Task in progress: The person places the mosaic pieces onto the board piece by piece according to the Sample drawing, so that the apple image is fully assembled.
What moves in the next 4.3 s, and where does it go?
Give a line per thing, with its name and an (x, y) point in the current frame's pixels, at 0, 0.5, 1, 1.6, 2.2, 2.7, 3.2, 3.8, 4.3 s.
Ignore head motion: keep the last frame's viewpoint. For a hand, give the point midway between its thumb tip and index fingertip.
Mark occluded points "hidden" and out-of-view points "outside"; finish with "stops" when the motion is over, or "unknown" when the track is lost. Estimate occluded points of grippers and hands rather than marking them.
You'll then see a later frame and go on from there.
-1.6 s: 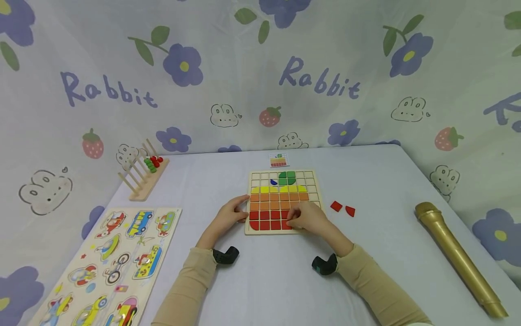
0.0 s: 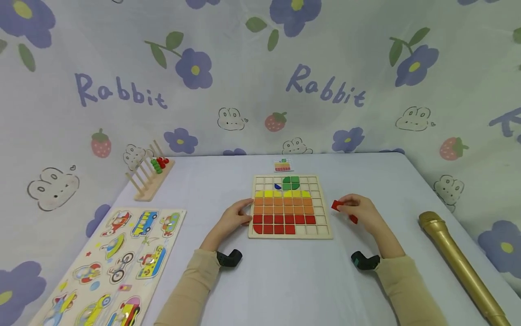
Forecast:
red square mosaic piece: (337, 206) (309, 218) (302, 227) stops
red quarter-circle mosaic piece: (353, 218) (353, 218) (353, 218) (353, 217) (354, 216) (349, 211) (313, 219) (312, 221) (312, 226)
right hand: (334, 208) (306, 218) (299, 229) (320, 213) (352, 217) (342, 213) (312, 221) (308, 223) (309, 227)

